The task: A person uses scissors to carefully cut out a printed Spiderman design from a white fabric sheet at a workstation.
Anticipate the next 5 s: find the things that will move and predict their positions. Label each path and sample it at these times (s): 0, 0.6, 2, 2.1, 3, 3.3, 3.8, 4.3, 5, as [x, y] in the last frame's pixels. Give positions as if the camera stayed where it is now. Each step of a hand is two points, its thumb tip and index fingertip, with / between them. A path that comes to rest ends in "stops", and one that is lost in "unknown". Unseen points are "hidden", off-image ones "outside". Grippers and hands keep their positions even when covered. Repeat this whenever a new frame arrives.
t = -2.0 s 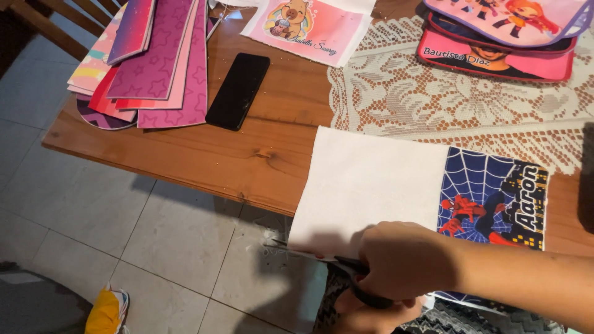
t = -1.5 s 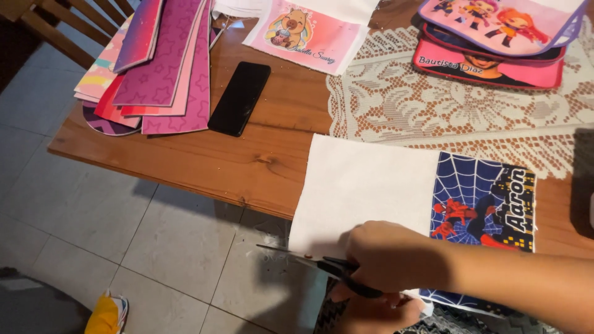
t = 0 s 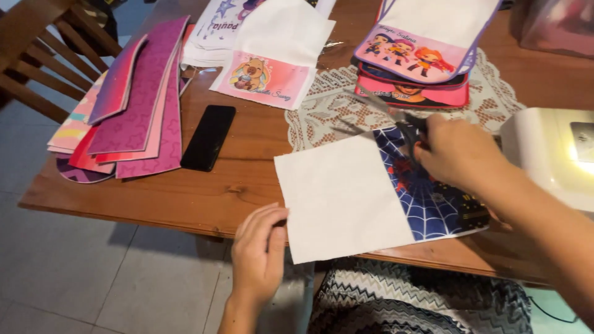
white fabric sheet with Spiderman print: [376, 193] [353, 180] [369, 177] [369, 177] [379, 189] stops
black-handled scissors: [401, 118] [373, 122] [409, 322] [421, 331] [408, 306] [400, 307] [385, 296] [369, 290] [367, 291]
left hand: [276, 228]/[288, 217] [268, 237]/[281, 233] [338, 266]/[342, 275] [337, 262]/[339, 271] [323, 256]/[339, 262] [317, 259]/[323, 257] [323, 266]/[320, 273] [324, 269]/[321, 278] [325, 272]/[319, 280]
right hand: [415, 146]/[436, 135] [395, 146]/[404, 134] outside outside outside outside outside/[424, 333] [381, 332]/[410, 322] [385, 331]/[414, 326]

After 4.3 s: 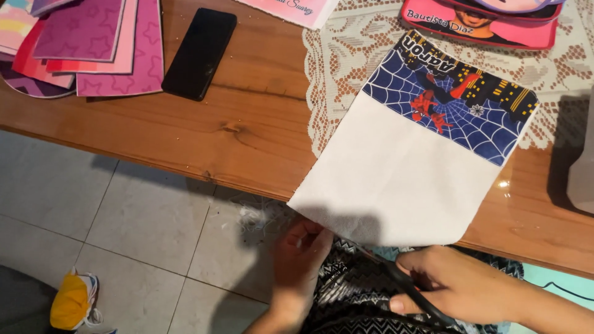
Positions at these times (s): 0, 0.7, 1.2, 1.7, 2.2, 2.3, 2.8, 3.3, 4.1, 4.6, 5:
black-handled scissors: [379, 259] [375, 258] [372, 257] [368, 256] [363, 253] [362, 252] [359, 254] [357, 253] [349, 251] [344, 250] [341, 251]
left hand: [330, 231]/[325, 240] [330, 234]/[323, 242] [331, 237]/[327, 243] [332, 240]/[328, 245] [334, 242]/[331, 247] [333, 241]/[329, 247] [323, 236]/[326, 235] [321, 237]/[321, 241] [310, 233]/[310, 239] [310, 233]/[310, 237] [299, 230]/[298, 234]
right hand: [388, 305]/[420, 296] [391, 302]/[421, 299] [385, 303]/[419, 301] [378, 300]/[413, 297] [372, 299]/[412, 295] [370, 297]/[410, 295] [371, 299]/[408, 296] [362, 297]/[403, 293] [354, 293]/[395, 296] [349, 289]/[393, 294] [346, 293]/[391, 291]

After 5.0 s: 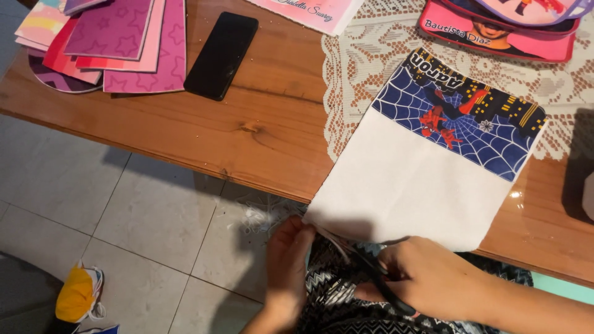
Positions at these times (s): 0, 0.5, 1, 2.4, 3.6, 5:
white fabric sheet with Spiderman print: [424, 156] [422, 156] [423, 157] [416, 166] [408, 147] [429, 133]
black-handled scissors: [353, 252] [349, 250] [346, 247] [467, 168] [473, 110] [442, 297]
left hand: [311, 230]/[310, 235] [311, 231]/[307, 239] [312, 229]/[307, 238] [310, 130]/[303, 106] [295, 209]/[301, 208] [366, 232]/[369, 238]
right hand: [357, 294]/[402, 294] [350, 289]/[395, 293] [349, 285]/[392, 290] [464, 216]/[511, 202] [495, 149]/[510, 118] outside/[454, 327]

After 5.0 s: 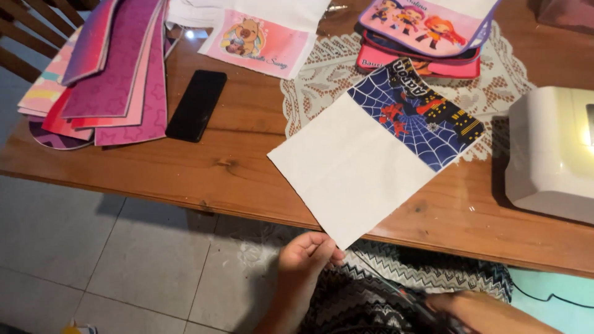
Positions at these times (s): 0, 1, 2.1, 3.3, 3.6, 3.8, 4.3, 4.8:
black-handled scissors: [408, 297] [366, 279] [372, 286] [365, 283] stops
left hand: [331, 243]/[335, 248] [336, 249]/[337, 252] [337, 260]/[337, 264] [342, 271]/[340, 273] [332, 261]/[335, 264] [332, 264]/[335, 266] [334, 265]/[335, 269] [331, 263]/[335, 264]
right hand: [427, 333]/[424, 325] [369, 318]/[391, 317] [372, 323]/[408, 328] [367, 322]/[403, 324] stops

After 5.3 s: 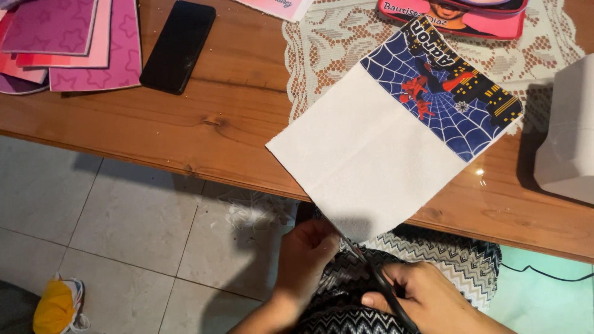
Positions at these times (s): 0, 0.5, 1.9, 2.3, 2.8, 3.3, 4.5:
black-handled scissors: [363, 257] [365, 258] [387, 280] [383, 273] [362, 263] [362, 261] [356, 257]
left hand: [336, 239]/[340, 239] [345, 243]/[347, 248] [319, 219]/[329, 223] [329, 226]/[329, 231] [327, 233]/[328, 235] [331, 238]/[330, 242] [331, 244]/[332, 246]
right hand: [363, 296]/[399, 299] [367, 297]/[400, 299] [386, 322]/[417, 311] [392, 319]/[411, 313] [360, 305]/[384, 299] [360, 303]/[388, 298] [358, 302]/[394, 296]

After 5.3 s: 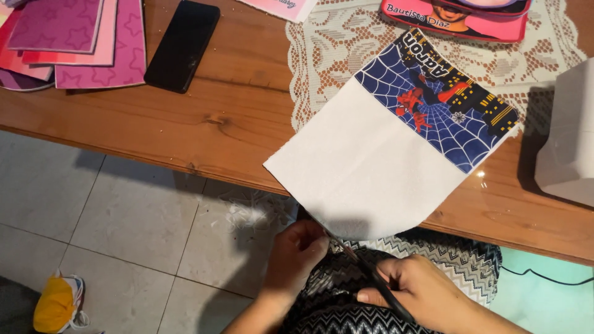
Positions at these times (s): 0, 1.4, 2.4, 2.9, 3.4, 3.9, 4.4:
white fabric sheet with Spiderman print: [389, 143] [386, 147] [355, 158] [345, 119] [349, 124] [350, 135] [350, 135]
black-handled scissors: [354, 255] [359, 268] [382, 197] [411, 171] [477, 53] [410, 41] [396, 65]
left hand: [324, 241]/[324, 240] [289, 218]/[323, 230] [273, 101]/[267, 110] [330, 5]/outside [390, 162]/[422, 112] [401, 219]/[447, 178] [391, 219]/[429, 221]
right hand: [358, 295]/[394, 296] [375, 305]/[405, 290] [409, 232]/[435, 219] [456, 204]/[463, 163] [510, 109]/[524, 76] [441, 81]/[452, 55] [432, 91]/[439, 68]

